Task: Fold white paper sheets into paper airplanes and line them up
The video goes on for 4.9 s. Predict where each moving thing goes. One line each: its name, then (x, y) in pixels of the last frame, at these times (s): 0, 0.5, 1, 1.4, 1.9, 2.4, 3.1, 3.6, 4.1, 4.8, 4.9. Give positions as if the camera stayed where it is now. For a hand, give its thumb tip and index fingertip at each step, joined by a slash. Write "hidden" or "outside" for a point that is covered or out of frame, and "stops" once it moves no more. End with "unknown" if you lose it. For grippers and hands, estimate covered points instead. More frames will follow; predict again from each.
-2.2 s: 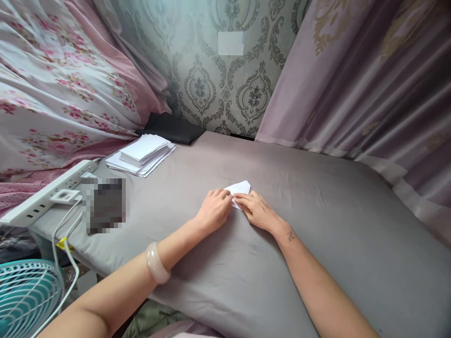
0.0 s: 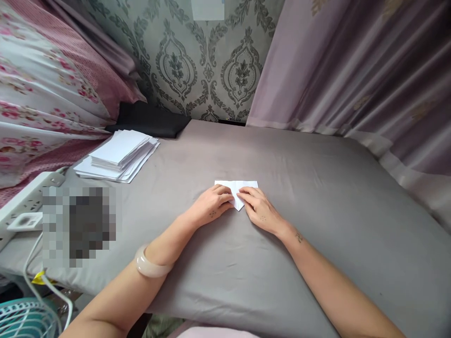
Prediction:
left hand: (234, 204)/(235, 203) (232, 204)/(232, 205) (231, 202)/(231, 206) (229, 201)/(229, 205) (229, 200)/(229, 205) (231, 201)/(228, 205) (230, 201)/(227, 205) (228, 200)/(231, 200) (228, 201)/(234, 200) (222, 208)/(236, 206) (222, 214)/(234, 211)
right hand: (247, 201)/(234, 196) (244, 210)/(235, 202) (243, 206)/(236, 207) (243, 200)/(241, 204) (243, 199)/(242, 205) (241, 199)/(243, 206) (240, 200)/(243, 205) (246, 201)/(248, 203) (243, 204)/(232, 201) (240, 210)/(232, 205) (240, 210)/(233, 204)

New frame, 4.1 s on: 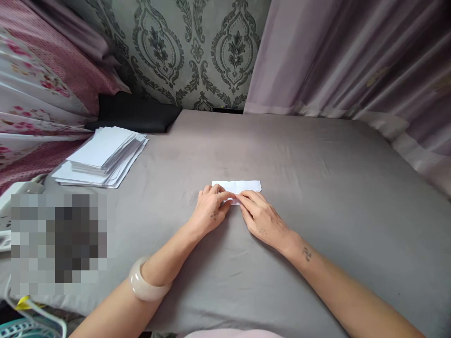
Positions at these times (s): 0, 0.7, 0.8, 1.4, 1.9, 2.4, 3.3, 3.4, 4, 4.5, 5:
folded white paper sheet: (237, 191) (236, 192) (236, 191) (234, 193) (240, 200) (245, 224) (241, 217) (241, 217) (240, 218) stops
left hand: (228, 201)/(235, 199) (222, 211)/(236, 207) (222, 217)/(235, 212) (231, 207)/(229, 206) (232, 201)/(229, 205) (238, 211)/(232, 217) (224, 212)/(235, 209) (224, 210)/(232, 210) (225, 209)/(236, 205) stops
right hand: (245, 205)/(232, 202) (242, 212)/(233, 205) (242, 212)/(233, 205) (247, 206)/(236, 201) (247, 202)/(242, 203) (248, 205)/(249, 210) (244, 201)/(244, 202) (244, 202)/(244, 203) (245, 202)/(242, 201) (243, 204)/(240, 207) (244, 205)/(243, 210)

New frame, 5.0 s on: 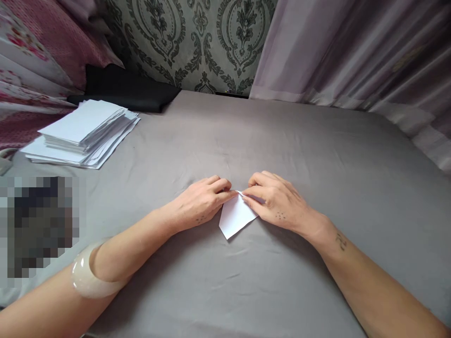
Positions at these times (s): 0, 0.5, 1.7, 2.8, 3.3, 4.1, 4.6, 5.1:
folded white paper sheet: (237, 213) (239, 212) (237, 213) (236, 213) (239, 212) (240, 212) (243, 212) (263, 211)
left hand: (225, 198)/(238, 195) (224, 200)/(237, 195) (224, 199)/(234, 197) (225, 195)/(239, 188) (226, 197)/(239, 194) (224, 196)/(239, 195) (248, 198)/(239, 196) (259, 197)/(246, 192)
right hand: (247, 195)/(245, 201) (248, 191)/(243, 194) (252, 197)/(245, 203) (254, 202)/(250, 209) (261, 203)/(249, 211) (283, 214)/(263, 216) (292, 217)/(273, 220) (293, 181)/(279, 177)

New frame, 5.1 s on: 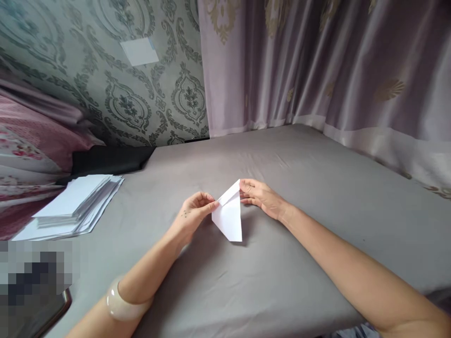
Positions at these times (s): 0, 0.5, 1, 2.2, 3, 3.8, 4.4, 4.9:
folded white paper sheet: (229, 212) (244, 212) (247, 215) (226, 209) (226, 206) (226, 201) stops
left hand: (221, 202)/(214, 203) (233, 209)/(228, 212) (234, 214)/(230, 218) (214, 219)/(222, 222) (220, 217)/(222, 219) (222, 213)/(223, 217) stops
right hand: (238, 184)/(235, 185) (231, 195)/(233, 190) (233, 185)/(235, 190) (231, 213)/(223, 217) (231, 222)/(225, 214) (229, 214)/(231, 220) (229, 208)/(230, 211) (228, 208)/(230, 211)

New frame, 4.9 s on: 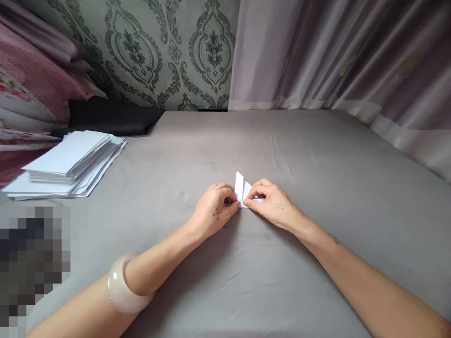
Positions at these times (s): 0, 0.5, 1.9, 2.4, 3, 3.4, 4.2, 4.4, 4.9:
left hand: (238, 203)/(237, 207) (237, 202)/(241, 208) (217, 218)/(241, 209) (239, 219)/(245, 210) (239, 220)/(247, 213) (238, 219)/(248, 210) (238, 218)/(250, 211) (239, 217)/(250, 212) (246, 222)/(253, 210)
right hand: (247, 200)/(248, 204) (248, 200)/(249, 204) (249, 201)/(241, 205) (248, 201)/(240, 203) (261, 198)/(271, 210) (261, 200)/(270, 209) (270, 202)/(285, 210) (270, 206)/(286, 213) (277, 209)/(274, 205)

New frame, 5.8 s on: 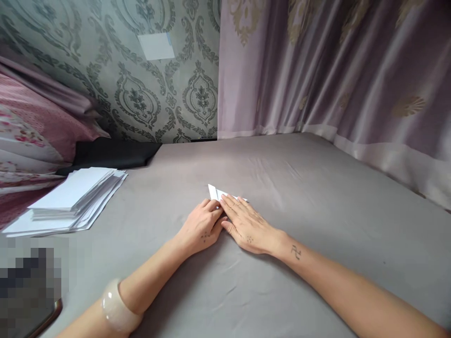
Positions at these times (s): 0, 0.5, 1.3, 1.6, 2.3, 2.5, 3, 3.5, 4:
folded white paper sheet: (221, 196) (224, 196) (223, 198) (224, 199) (230, 228) (229, 233) (235, 239) (238, 249) (243, 259)
left hand: (225, 218)/(226, 219) (221, 218)/(228, 212) (220, 211)/(223, 209) (219, 209)/(224, 205) (223, 215)/(224, 207) (225, 219)/(227, 212) (229, 222)/(231, 224) (231, 231)/(230, 229) (235, 236)/(236, 227)
right hand: (223, 225)/(219, 202) (220, 232)/(221, 206) (236, 215)/(235, 206) (236, 213)/(232, 205) (240, 214)/(239, 222) (237, 224)/(231, 220) (237, 223)/(234, 226) (237, 228)/(233, 236) (235, 232)/(238, 245)

